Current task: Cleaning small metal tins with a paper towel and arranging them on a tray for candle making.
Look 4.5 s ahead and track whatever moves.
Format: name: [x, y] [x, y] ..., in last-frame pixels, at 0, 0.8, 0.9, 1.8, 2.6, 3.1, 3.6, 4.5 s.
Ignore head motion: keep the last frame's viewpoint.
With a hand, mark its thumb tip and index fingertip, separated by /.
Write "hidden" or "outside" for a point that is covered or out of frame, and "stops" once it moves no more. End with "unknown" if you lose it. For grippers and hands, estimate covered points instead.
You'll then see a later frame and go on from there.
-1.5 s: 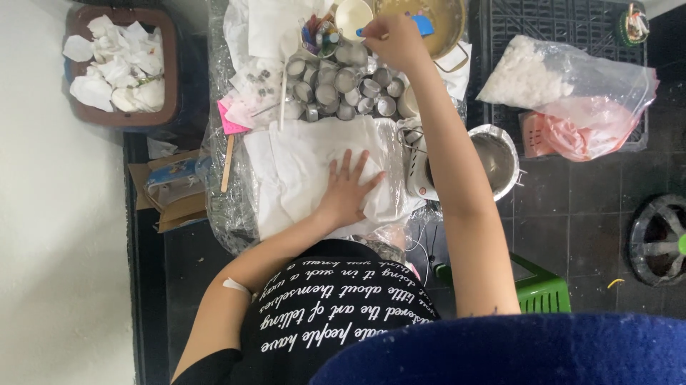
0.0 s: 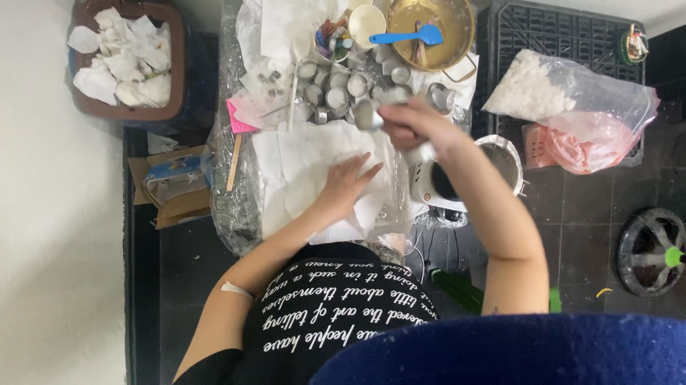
small metal tin: hidden hidden hidden hidden [347, 162] [350, 161] [348, 198] [348, 198]
small metal tin: hidden [343, 51] [355, 66] [378, 170] [380, 171] [371, 163] [382, 152] [382, 152]
left hand: [360, 194]/[381, 165] [372, 205]/[378, 187] [363, 194]/[373, 181] [302, 168]/[288, 147] [344, 175]/[350, 150] [346, 172]/[354, 145] [388, 108]/[401, 101] [367, 136]/[372, 132]
right hand: [383, 111]/[381, 117] [329, 58]/[348, 34] [335, 66]/[349, 50] [359, 171]/[366, 152] [363, 175]/[367, 168] [360, 170]/[368, 185] [371, 169]/[375, 175] [374, 179]/[380, 165]

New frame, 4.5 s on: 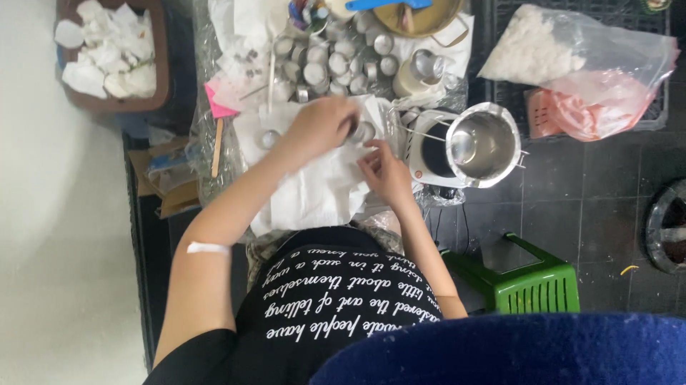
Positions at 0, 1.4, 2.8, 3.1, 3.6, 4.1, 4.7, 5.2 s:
small metal tin: [333, 187] [333, 187] [333, 187] [333, 187] [300, 174] stops
small metal tin: [364, 133] [364, 133] [375, 120] [370, 125] stops
small metal tin: hidden hidden [388, 181] [379, 173] [331, 171] stops
left hand: [348, 121]/[352, 117] [347, 163]/[350, 131] [373, 133]/[373, 108] [355, 154]/[352, 119] [310, 192]/[302, 160] [368, 99]/[374, 82] [369, 90]/[369, 80] [372, 73]/[372, 66]
right hand: [360, 166]/[366, 151] [369, 213]/[368, 192] [382, 195]/[393, 172] [373, 187]/[383, 162] [338, 189]/[333, 156] [397, 59]/[394, 51] [389, 51]/[389, 53] [435, 75]/[436, 65]

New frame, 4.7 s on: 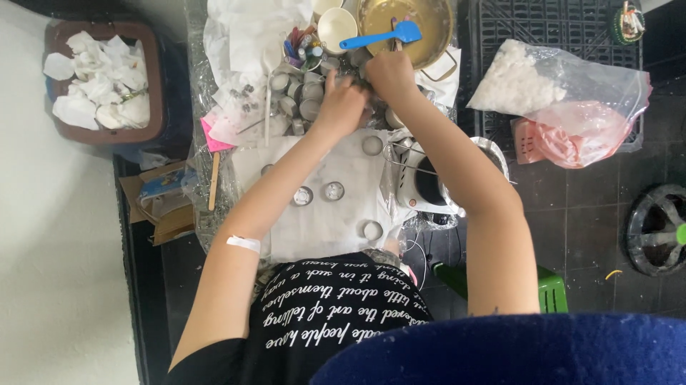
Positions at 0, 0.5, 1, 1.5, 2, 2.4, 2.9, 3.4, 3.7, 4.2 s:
small metal tin: hidden hidden [351, 188] [324, 206] stops
small metal tin: hidden hidden [335, 203] [290, 220] stops
small metal tin: hidden hidden hidden hidden hidden hidden hidden [328, 121] [306, 159] hidden
small metal tin: hidden hidden hidden hidden hidden hidden hidden [342, 115] [314, 157] [311, 154]
small metal tin: hidden hidden hidden hidden [417, 97] [415, 96] [433, 76] [438, 130] [378, 174] [358, 174]
small metal tin: hidden hidden hidden hidden hidden hidden [438, 88] [445, 148] [382, 191] [368, 191]
left hand: [363, 111]/[363, 102] [366, 95]/[366, 89] [332, 218]/[337, 187] [297, 222]/[293, 209] [375, 118]/[383, 101] [382, 110]/[391, 96] [373, 102]/[377, 100] [344, 131]/[333, 124] [312, 174]/[309, 160] [317, 168]/[317, 158]
right hand: [382, 74]/[381, 76] [426, 100]/[427, 91] [346, 207]/[349, 192] [348, 219]/[349, 207] [410, 115]/[413, 89] [406, 113]/[410, 93] [430, 93]/[433, 85] [465, 134]/[427, 137] [392, 192]/[366, 171] [374, 184]/[348, 176]

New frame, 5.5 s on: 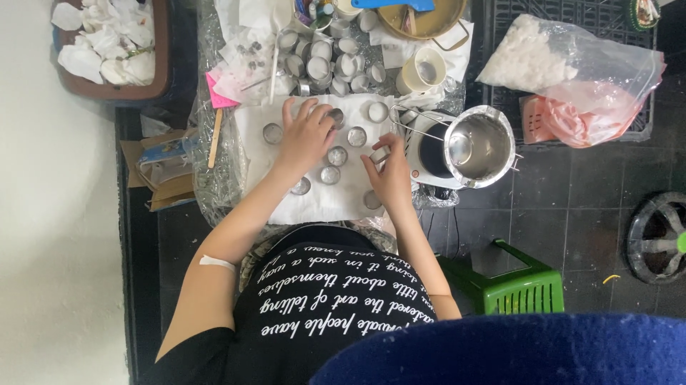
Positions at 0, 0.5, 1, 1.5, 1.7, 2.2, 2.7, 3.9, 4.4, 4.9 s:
small metal tin: [330, 174] [334, 179] [339, 185] [335, 195] [337, 193] [338, 181] stops
small metal tin: [379, 156] [363, 163] [358, 171] [365, 189] [367, 182] stops
small metal tin: [427, 71] [427, 71] [427, 71] [427, 71] [427, 71] [427, 71] hidden [325, 123] [296, 150] [296, 158]
small metal tin: hidden hidden hidden hidden hidden hidden [488, 77] hidden hidden [387, 142]
left hand: [334, 134]/[330, 125] [336, 173]/[334, 153] [337, 195]/[337, 167] [333, 193]/[335, 179] [335, 192]/[331, 185] [418, 80]/[415, 78] [437, 71]/[436, 73] [323, 138]/[322, 131] [301, 166]/[293, 159] [301, 173]/[290, 166]
right hand: [364, 160]/[379, 140] [360, 166]/[368, 151] [357, 167]/[354, 148] [368, 183]/[361, 149] [430, 143]/[424, 123] [453, 114]/[446, 88] [474, 85]/[477, 71] [407, 115]/[412, 103] [411, 113]/[418, 109] [401, 149]/[399, 138]

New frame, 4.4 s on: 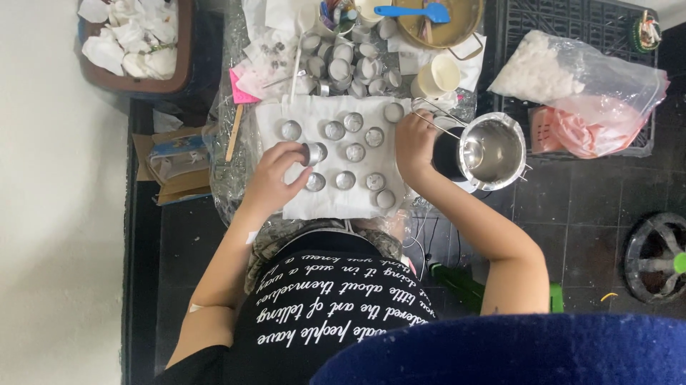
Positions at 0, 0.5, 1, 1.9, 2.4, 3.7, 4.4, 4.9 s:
small metal tin: [355, 152] [355, 152] [355, 152] [355, 152] [355, 152] hidden [337, 151] [327, 150]
small metal tin: [305, 154] [304, 162] [292, 173] [296, 171] hidden [288, 167] stops
small metal tin: hidden [394, 150] [380, 164] [372, 166] [372, 166] [353, 163] [349, 162] [346, 161]
small metal tin: hidden hidden [395, 168] [396, 174] [391, 166] [379, 171] [372, 165] [369, 168]
left hand: [310, 169]/[302, 162] [308, 176]/[298, 169] [296, 183]/[292, 159] [294, 186]/[295, 158] [315, 169]/[306, 149] [365, 182]/[368, 147] [374, 195]/[372, 171] [315, 126]/[314, 110]
right hand: [416, 125]/[422, 121] [405, 158]/[404, 147] [386, 157]/[387, 156] [387, 164]/[386, 156] [377, 161]/[381, 152] [386, 173]/[390, 163] [393, 194]/[399, 181] [373, 177]/[375, 166]

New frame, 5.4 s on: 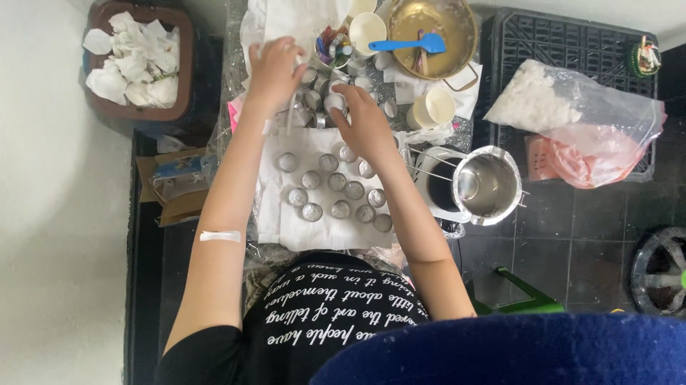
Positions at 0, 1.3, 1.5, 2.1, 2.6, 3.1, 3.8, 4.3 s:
small metal tin: [367, 168] [367, 168] [367, 168] [367, 168] [370, 166] [364, 169] [373, 199] [366, 200]
white paper towel: hidden [393, 105] [360, 119] [416, 181] [423, 175] [371, 198] [378, 206] [377, 211]
left hand: [303, 68]/[301, 57] [374, 123]/[372, 111] [343, 144]/[352, 120] [350, 177]/[355, 166] [354, 168]/[359, 164] [345, 175]/[352, 174] [368, 208]/[373, 208] [362, 204]/[372, 202]
right hand: [332, 113]/[334, 89] [438, 109]/[441, 103] [400, 143]/[400, 112] [428, 185]/[434, 167] [429, 193]/[443, 164] [379, 211]/[392, 171] [379, 208]/[381, 190] [370, 211]/[374, 194]

